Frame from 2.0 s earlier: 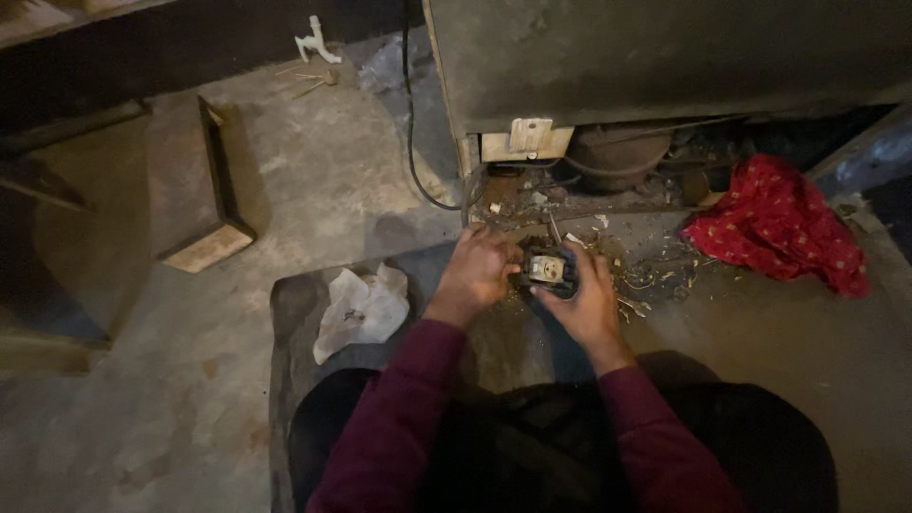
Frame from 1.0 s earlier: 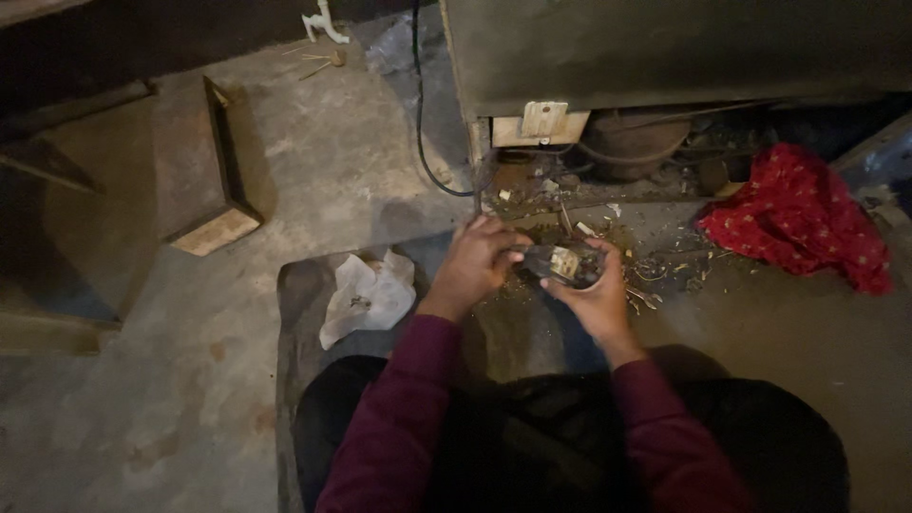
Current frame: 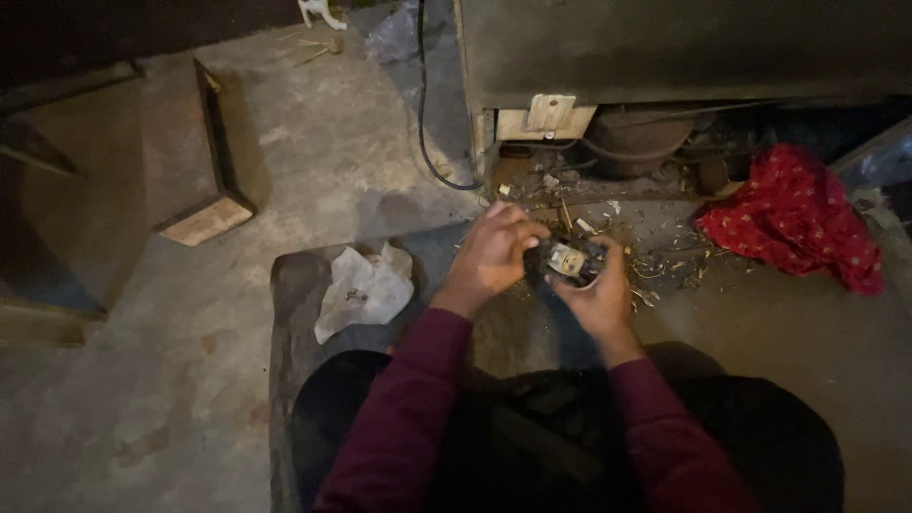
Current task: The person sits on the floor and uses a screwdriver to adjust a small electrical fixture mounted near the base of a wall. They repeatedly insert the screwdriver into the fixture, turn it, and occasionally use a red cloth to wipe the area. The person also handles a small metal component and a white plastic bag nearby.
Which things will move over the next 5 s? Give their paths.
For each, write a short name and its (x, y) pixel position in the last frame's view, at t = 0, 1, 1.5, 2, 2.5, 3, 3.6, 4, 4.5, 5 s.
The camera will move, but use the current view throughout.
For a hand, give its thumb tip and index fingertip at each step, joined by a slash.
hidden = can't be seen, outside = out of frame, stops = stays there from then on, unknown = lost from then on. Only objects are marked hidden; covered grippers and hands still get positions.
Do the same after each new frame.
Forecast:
small black electrical relay box: (566, 261) (562, 263) (576, 239) (570, 237) (552, 210) (542, 181) (536, 167) hidden hidden hidden
left hand: (536, 246)/(548, 235) (519, 235)/(537, 226) (551, 262)/(566, 214) (573, 273)/(551, 194) (544, 219)/(547, 170) (538, 194)/(527, 148) (543, 186)/(522, 138) (546, 186)/(531, 141) (531, 187)/(520, 137) (522, 164)/(523, 165)
right hand: (549, 278)/(591, 242) (546, 287)/(591, 245) (578, 262)/(603, 224) (578, 258)/(576, 230) (578, 246)/(585, 227) (568, 225)/(573, 206) (569, 222)/(569, 207) (564, 227)/(563, 213) (558, 230)/(554, 219) (558, 238)/(551, 228)

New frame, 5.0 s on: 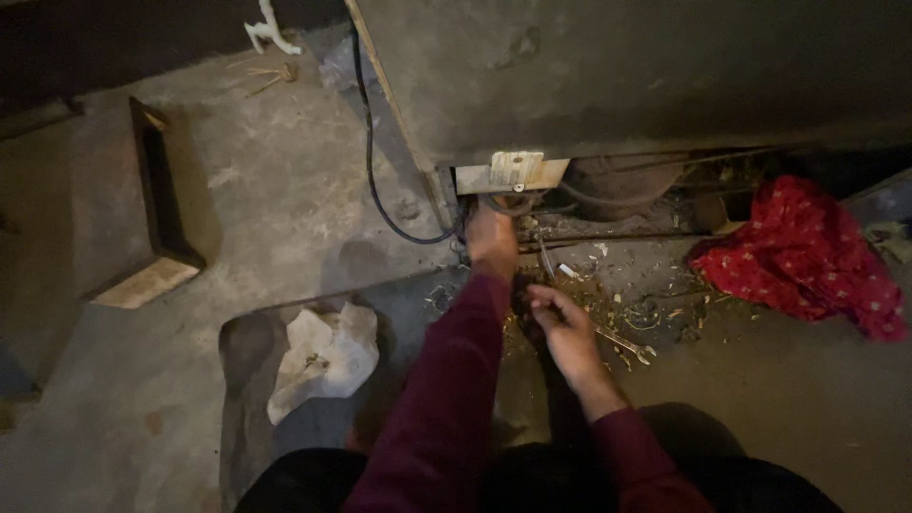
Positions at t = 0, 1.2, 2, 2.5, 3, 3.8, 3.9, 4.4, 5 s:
left hand: (498, 213)/(501, 213) (483, 169)/(504, 154) (504, 173)/(505, 155) (494, 192)/(498, 189) (491, 201)/(495, 209) (497, 203)/(495, 213) (498, 205)/(495, 216) (524, 197)/(505, 185) (508, 202)/(505, 199)
right hand: (538, 308)/(531, 294) (533, 313)/(522, 298) (522, 316)/(513, 301) (516, 316)/(511, 295) (518, 321)/(511, 299) (561, 268)/(575, 217) (570, 273)/(563, 210) (567, 288)/(563, 207) (565, 285)/(561, 206)

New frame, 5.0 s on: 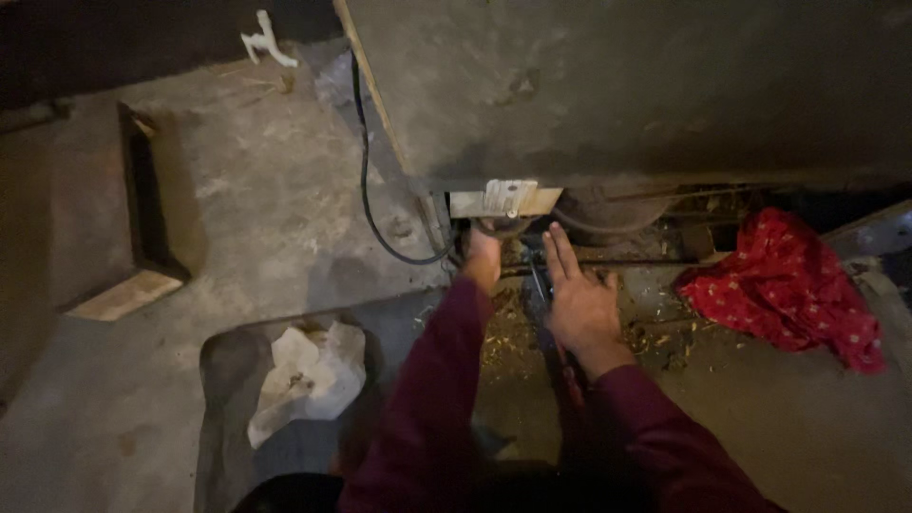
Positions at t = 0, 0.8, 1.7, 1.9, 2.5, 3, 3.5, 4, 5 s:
red-handled screwdriver: (556, 342) (556, 342) (556, 342) (556, 342) (556, 342) (556, 342) (535, 352) (511, 339) (507, 306)
left hand: (500, 223)/(497, 219) (514, 224)/(507, 209) (511, 220)/(499, 198) (515, 210)/(506, 190) (521, 206)/(523, 188) (502, 284)/(466, 251) (516, 405)/(512, 384) (493, 457)/(488, 432) (497, 410)/(493, 387)
right hand: (555, 312)/(553, 232) (548, 313)/(552, 228) (551, 319)/(551, 231) (548, 324)/(553, 237) (535, 312)/(542, 229) (549, 388)/(594, 335) (527, 365)/(543, 346) (509, 359)/(517, 324) (506, 319)/(506, 317)

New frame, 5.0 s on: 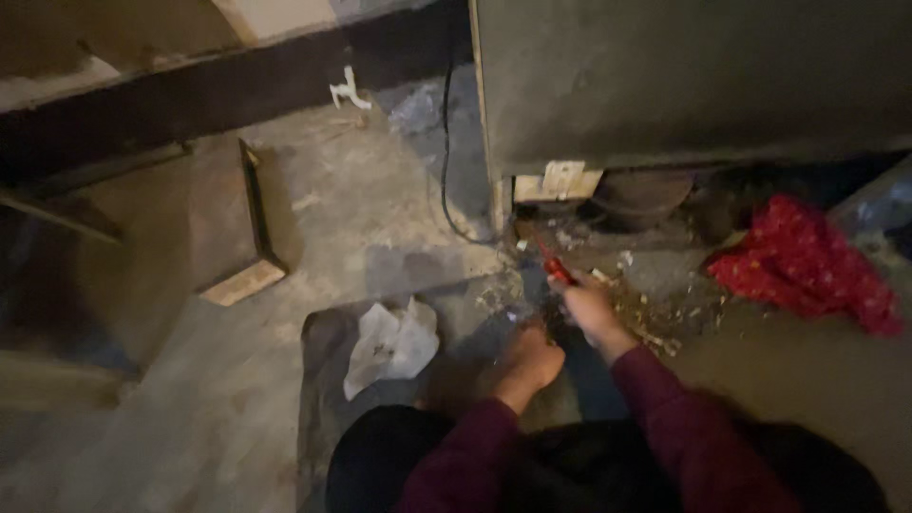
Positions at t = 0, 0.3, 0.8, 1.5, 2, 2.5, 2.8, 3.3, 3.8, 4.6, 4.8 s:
red-handled screwdriver: (554, 268) (541, 271) (557, 252) (533, 249) (552, 243) (547, 243) (557, 236) (576, 282) (587, 305) (607, 301) (609, 298)
left hand: (551, 347)/(544, 334) (540, 307)/(520, 267) (521, 261)/(492, 204) (524, 250)/(493, 195) (520, 252)/(488, 198) (525, 251)/(494, 201) (518, 254)/(489, 205) (518, 258)/(493, 204) (547, 352)/(546, 314) stops
right hand: (553, 281)/(551, 281) (545, 285)/(540, 281) (564, 268)/(552, 260) (539, 259)/(543, 239) (558, 258)/(564, 241) (545, 249)/(557, 227) (557, 244)/(557, 229) (576, 305)/(589, 277) (591, 333)/(604, 307) (613, 328)/(627, 310) (618, 322)/(636, 312)

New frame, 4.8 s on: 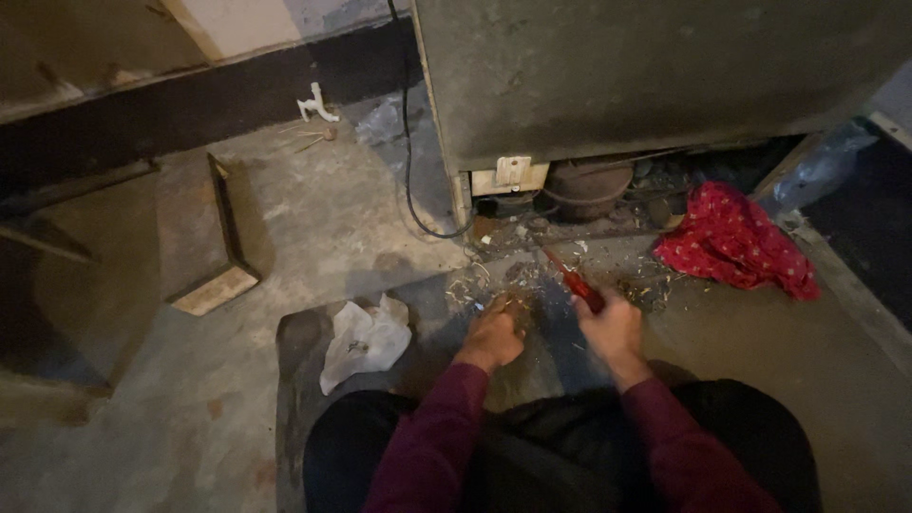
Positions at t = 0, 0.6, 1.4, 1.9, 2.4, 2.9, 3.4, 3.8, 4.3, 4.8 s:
red-handled screwdriver: (574, 282) (579, 287) (576, 287) (570, 286) (573, 276) (564, 270) (567, 258) (643, 250) (629, 261) (606, 257)
left hand: (520, 334)/(517, 300) (523, 331)/(516, 297) (525, 330)/(520, 293) (523, 332)/(517, 298) (520, 311)/(513, 272) (526, 288)/(513, 250) (528, 287)/(521, 248) (559, 284)/(562, 242) (535, 318)/(541, 269) (530, 316)/(522, 274)
right hand: (576, 298)/(593, 288) (578, 303)/(595, 292) (573, 307)/(585, 293) (572, 306)/(584, 293) (576, 292)/(585, 275) (569, 289)/(578, 266) (571, 276)/(582, 255) (643, 281)/(660, 259) (621, 287)/(643, 265) (597, 294)/(622, 266)

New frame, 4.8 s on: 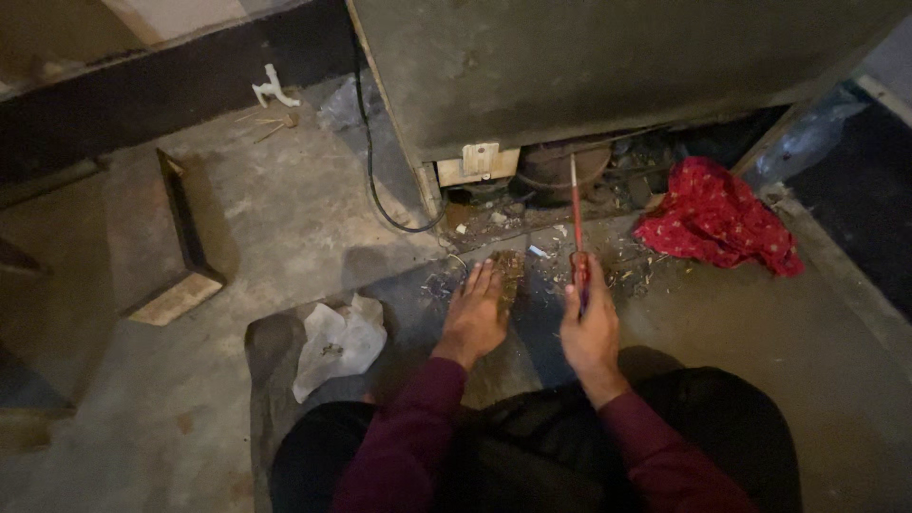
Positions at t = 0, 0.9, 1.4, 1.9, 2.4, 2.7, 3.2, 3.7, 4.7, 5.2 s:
red-handled screwdriver: (579, 247) (560, 279) (549, 252) (603, 225) (608, 208) (593, 205) (560, 237) (512, 233) (495, 287) (487, 304)
left hand: (504, 311)/(495, 267) (521, 301)/(518, 294) (533, 300)/(532, 278) (504, 269)/(487, 228) (500, 246)/(479, 211) (503, 232)/(480, 198) (505, 236)/(490, 212) (479, 246)/(473, 218) (492, 279)/(483, 227) (491, 319)/(477, 316)
right hand: (570, 287)/(596, 255) (579, 288)/(575, 282) (536, 282)/(521, 285) (577, 243)/(569, 245) (579, 237)/(570, 242) (575, 237)/(563, 246) (557, 277)/(541, 285) (522, 277)/(515, 282) (500, 296)/(493, 299) (573, 294)/(574, 294)

